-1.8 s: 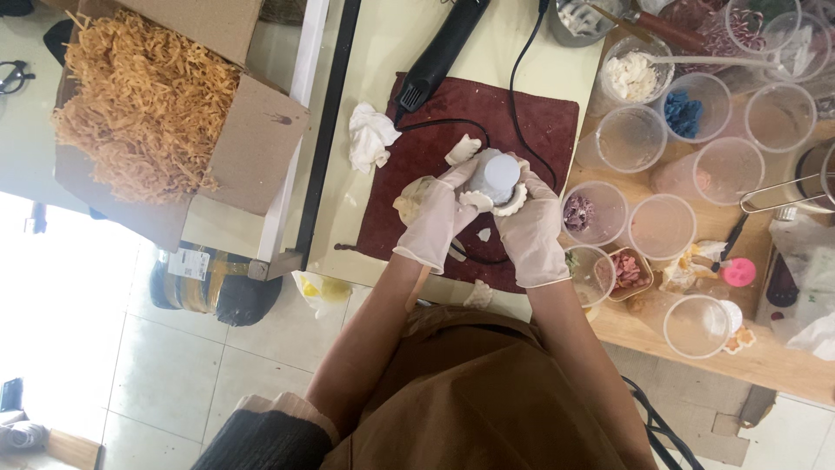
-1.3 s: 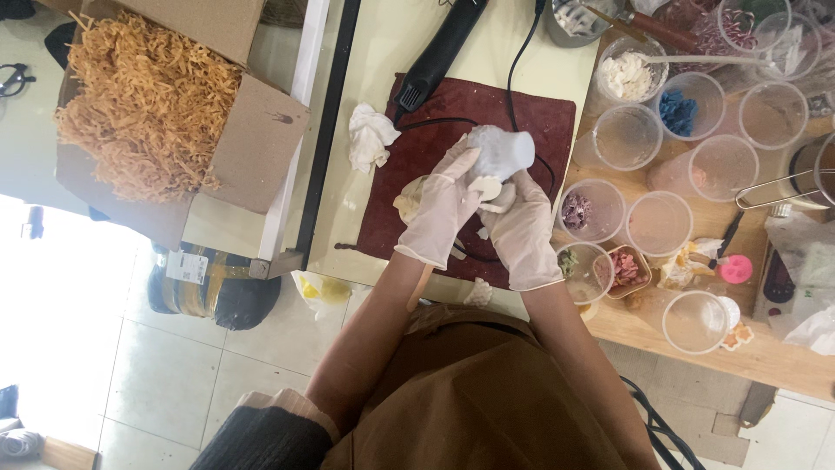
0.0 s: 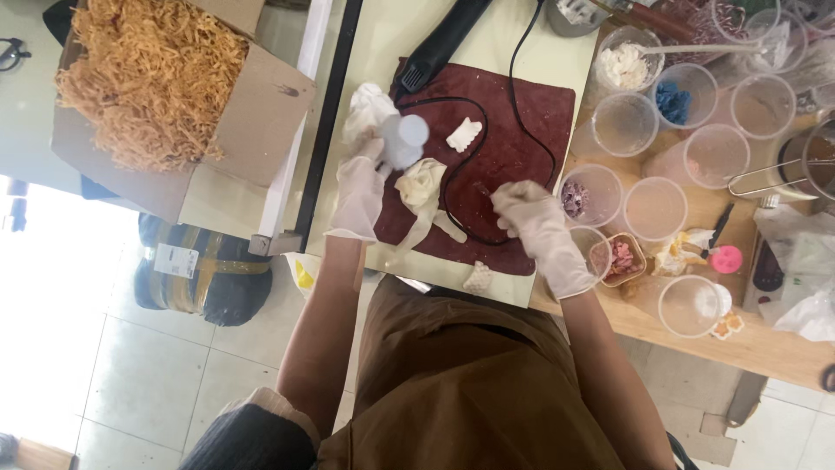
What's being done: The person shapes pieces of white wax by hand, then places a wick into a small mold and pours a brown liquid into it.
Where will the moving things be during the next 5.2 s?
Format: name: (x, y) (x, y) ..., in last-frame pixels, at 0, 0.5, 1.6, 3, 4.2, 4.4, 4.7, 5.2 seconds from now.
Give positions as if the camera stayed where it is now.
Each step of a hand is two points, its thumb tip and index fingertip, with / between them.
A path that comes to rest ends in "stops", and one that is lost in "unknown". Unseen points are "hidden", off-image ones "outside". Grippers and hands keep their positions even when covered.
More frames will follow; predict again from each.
bumpy white wax fragment: (478, 277) (478, 277) (503, 259) (542, 201) (503, 191) (515, 193) (526, 200) (523, 190)
left hand: (374, 143)/(373, 130) (377, 134)/(379, 132) (441, 98)/(471, 102) (439, 265)/(441, 257) (375, 148)/(394, 161) (397, 178)/(390, 196) (398, 228)/(400, 243) (397, 229)/(419, 233)
right hand: (494, 200)/(500, 201) (584, 178)/(555, 181) (493, 270)/(494, 260) (529, 208)/(530, 201) (496, 193)/(493, 192) (505, 196)/(505, 198) (515, 204)/(518, 202) (514, 197)/(522, 197)

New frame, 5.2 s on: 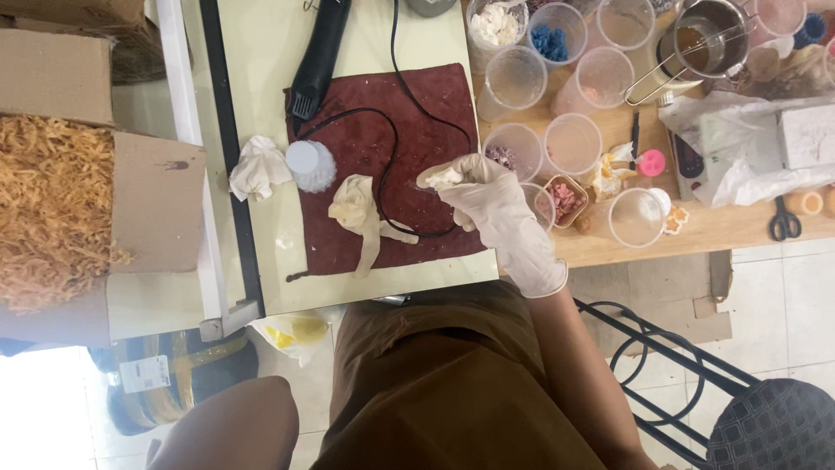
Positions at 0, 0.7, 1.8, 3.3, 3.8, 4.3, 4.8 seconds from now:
ridged rectangular white wax piece: hidden (368, 192) (448, 77) hidden hidden hidden hidden
bumpy white wax fragment: (446, 176) (466, 157) hidden hidden hidden hidden hidden
left hand: (322, 271)/(349, 264) (337, 130)/(384, 111) (439, 28)/(470, 30) outside outside (455, 42)/(447, 17) (299, 179)/(275, 168)
right hand: (440, 185)/(447, 183) (467, 168)/(461, 169) (555, 20)/(550, 31) outside outside (508, 6)/outside (400, 147)/(388, 148)

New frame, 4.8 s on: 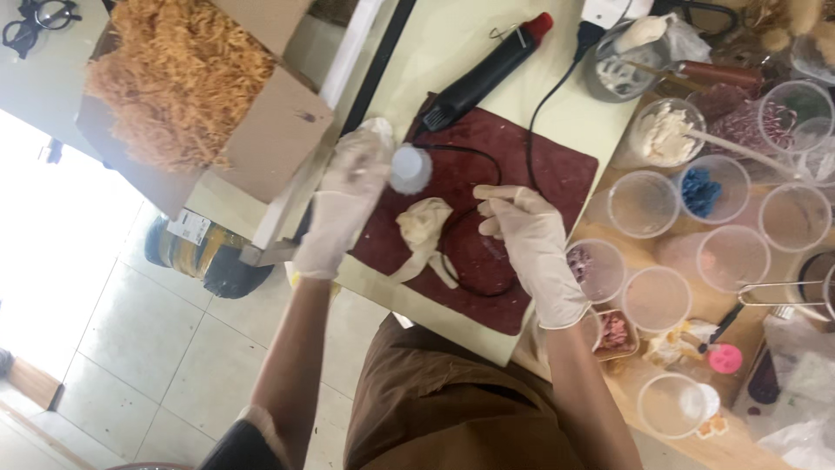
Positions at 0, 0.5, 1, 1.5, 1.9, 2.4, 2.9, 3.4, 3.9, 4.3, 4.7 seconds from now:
pale blue silicone mold: (410, 168) (440, 208) (472, 230) (469, 219) (471, 209) (488, 196) (488, 209) (485, 223) (480, 186) (513, 202) (500, 205)
left hand: (396, 170)/(382, 146) (432, 238)/(434, 206) (465, 268)/(474, 172) (467, 231)/(466, 197) (475, 209)/(477, 175) (488, 188)/(490, 165) (490, 193)/(471, 191) (480, 219)/(490, 204) (480, 179)/(483, 172) (521, 183)/(523, 156) (410, 234)/(412, 196)
right hand: (501, 197)/(490, 190) (462, 223)/(461, 182) (500, 246)/(492, 208) (478, 216)/(480, 216) (490, 220)/(494, 214) (511, 207)/(517, 217) (507, 214)/(513, 223) (508, 224)/(505, 224) (557, 223)/(537, 215) (607, 239)/(578, 244) (539, 255)/(535, 244)

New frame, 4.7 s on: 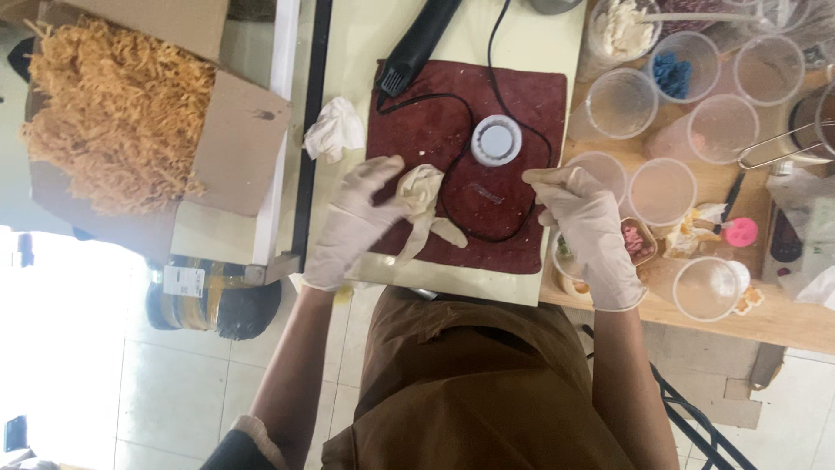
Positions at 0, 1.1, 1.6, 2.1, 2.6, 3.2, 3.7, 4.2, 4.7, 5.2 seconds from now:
pale blue silicone mold: (496, 140) (496, 140) (496, 140) (496, 140) (496, 140) (496, 140) (496, 140) (496, 140) (484, 142) (552, 75)
loose cream latex glove: (420, 200) (420, 200) (420, 200) (420, 200) (400, 183) (533, 168) (523, 139) (499, 136) (387, 121) (382, 147)
left hand: (409, 203)/(402, 165) (330, 221)/(336, 212) (329, 216)/(326, 208) (332, 212)/(332, 202) (428, 150)/(430, 132) (624, 55)/(649, 39) (495, 149)/(511, 132) (488, 114)/(513, 101) (408, 134)/(419, 96) (543, 57)/(533, 34)
right hand: (541, 187)/(533, 179) (452, 233)/(443, 223) (364, 229)/(370, 224) (390, 186)/(396, 182) (435, 191)/(432, 185) (525, 170)/(518, 163) (518, 131)/(524, 128) (520, 122)/(512, 120) (476, 164)/(481, 88) (530, 91)/(572, 29)

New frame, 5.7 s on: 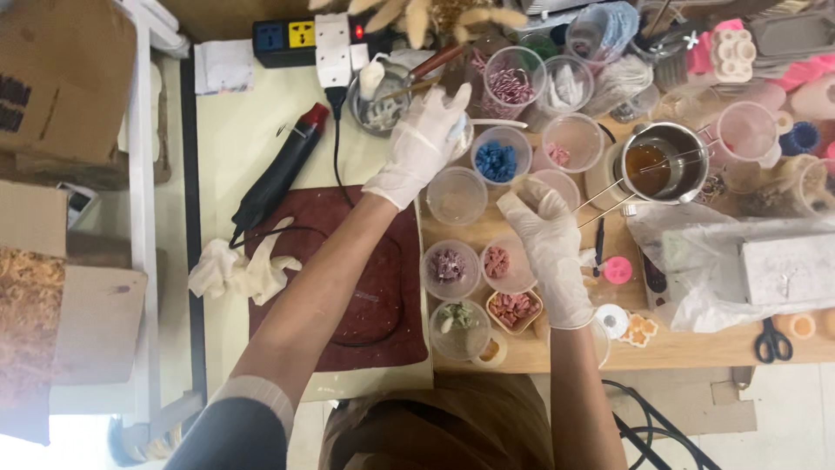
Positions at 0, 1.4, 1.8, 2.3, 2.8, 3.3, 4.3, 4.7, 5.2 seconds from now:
pale blue silicone mold: (457, 134) (337, 216) stops
small round beige mold: (489, 350) (489, 350) (489, 350) (523, 351) outside outside stops
steel melting pot with wire handle: (663, 163) (663, 163) (663, 163) (663, 163) (663, 163) (663, 163) (800, 197) outside outside
thin wire stirrer: (671, 159) (671, 159) (671, 159) (671, 159) (671, 159) (671, 159) (726, 184) (800, 205) (825, 233)
left hand: (461, 125)/(467, 88) (512, 328)/(514, 318) (537, 368)/(518, 344) (542, 364)/(529, 356) (833, 314)/(834, 272) (755, 211)/(739, 167) (763, 261)/(728, 264) (798, 277)/(758, 265) (814, 276)/(782, 259)
right hand: (506, 202)/(516, 184) (680, 335)/(653, 338) (792, 351)/(774, 353) (821, 341)/(812, 371) outside outside outside/(828, 174) outside outside

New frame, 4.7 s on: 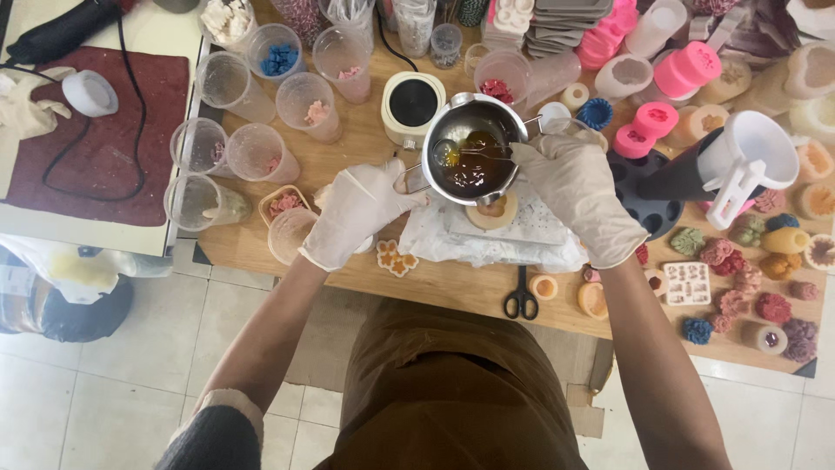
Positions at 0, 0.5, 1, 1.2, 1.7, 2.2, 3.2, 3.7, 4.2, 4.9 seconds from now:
steel melting pot with wire handle: (475, 151) (487, 153) (486, 154) (485, 155) (487, 154) (489, 153) (491, 155) (491, 154) (467, 142) (401, 100)
thin wire stirrer: (488, 154) (496, 181) (488, 175) (488, 175) (491, 170) (494, 169) (500, 171) (500, 171) (492, 159) (492, 159)
left hand: (426, 202)/(393, 185) (432, 200)/(408, 180) (429, 198)/(405, 182) (431, 198)/(417, 173) (430, 197)/(412, 176) (432, 195)/(416, 174) (432, 194)/(415, 177) (430, 193)/(413, 176) (426, 190)/(398, 192) (385, 150)/(367, 159)
right hand: (514, 154)/(525, 165) (533, 167)/(537, 179) (521, 208)/(518, 192) (520, 207)/(516, 190) (518, 203)/(514, 190) (521, 206)/(517, 189) (526, 208)/(524, 192) (526, 206)/(522, 193) (528, 162)/(530, 160) (454, 235)/(506, 161)

